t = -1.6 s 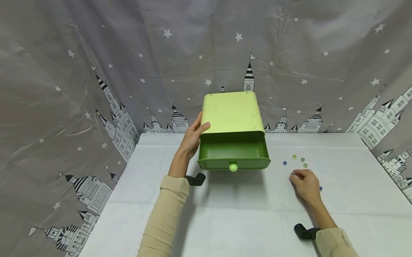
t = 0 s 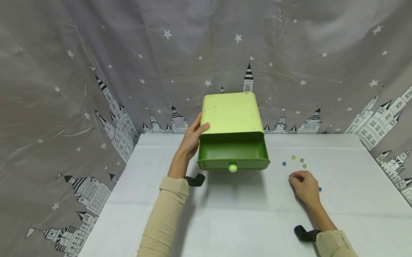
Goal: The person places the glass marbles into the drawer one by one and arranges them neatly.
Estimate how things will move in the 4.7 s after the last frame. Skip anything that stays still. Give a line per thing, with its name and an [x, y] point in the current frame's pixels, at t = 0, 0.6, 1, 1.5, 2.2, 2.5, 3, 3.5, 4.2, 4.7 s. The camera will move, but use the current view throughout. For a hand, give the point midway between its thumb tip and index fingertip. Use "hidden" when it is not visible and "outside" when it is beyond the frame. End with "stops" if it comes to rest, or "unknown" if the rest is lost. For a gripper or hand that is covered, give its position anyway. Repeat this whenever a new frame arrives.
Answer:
clear glass marble: [290, 176] [292, 175] [292, 175] [292, 173] [294, 166] [294, 166] [290, 163] [281, 155] [269, 150] [263, 149]
right hand: [284, 176] [284, 175] [284, 175] [283, 173] [284, 166] [285, 166] [280, 163] [272, 156] [260, 151] [253, 151]

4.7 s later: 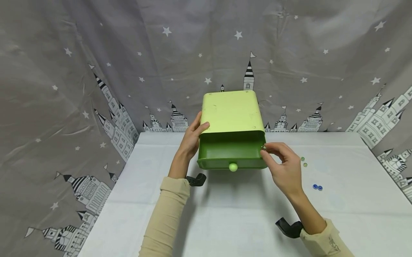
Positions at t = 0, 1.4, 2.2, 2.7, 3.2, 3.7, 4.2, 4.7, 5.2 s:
right hand: [254, 149] [266, 153] [291, 164] [306, 174] [311, 180] [314, 183] [314, 187] [312, 190] [312, 191]

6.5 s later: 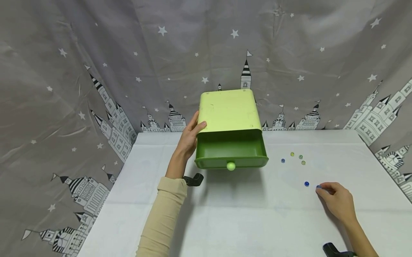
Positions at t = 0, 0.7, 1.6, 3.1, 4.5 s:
blue glass marble: [319, 186] [319, 186] [320, 182] [294, 164] [250, 142]
right hand: [312, 187] [312, 187] [311, 182] [285, 166] [243, 144]

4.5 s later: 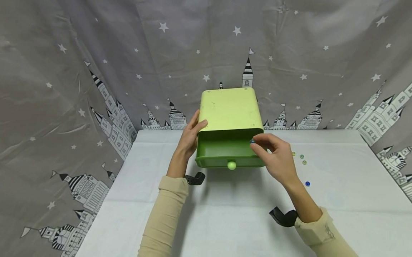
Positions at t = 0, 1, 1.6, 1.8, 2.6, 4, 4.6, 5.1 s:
right hand: [244, 143] [250, 147] [255, 149] [259, 150] [281, 158] [301, 173] [302, 175] [300, 178]

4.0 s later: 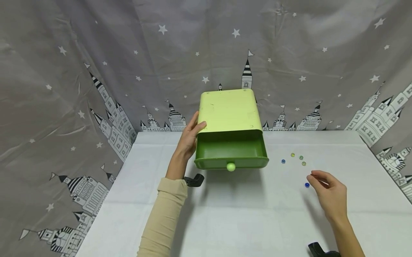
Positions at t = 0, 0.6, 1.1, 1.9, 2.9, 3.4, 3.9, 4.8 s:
right hand: [300, 174] [301, 177] [299, 180] [300, 186] [299, 187] [300, 186] [299, 185] [299, 180]

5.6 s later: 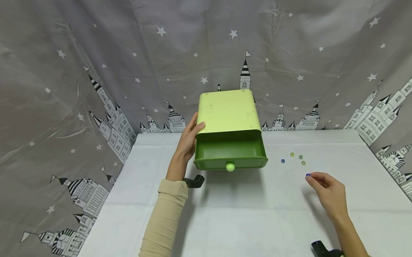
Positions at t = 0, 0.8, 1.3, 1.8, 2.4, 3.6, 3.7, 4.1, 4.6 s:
dark blue glass marble: [308, 175] [286, 165] [268, 152] [258, 146] [253, 146] hidden hidden hidden hidden
right hand: [299, 176] [278, 166] [260, 154] [250, 148] [249, 147] [261, 146] [262, 147] [274, 153] [282, 155]

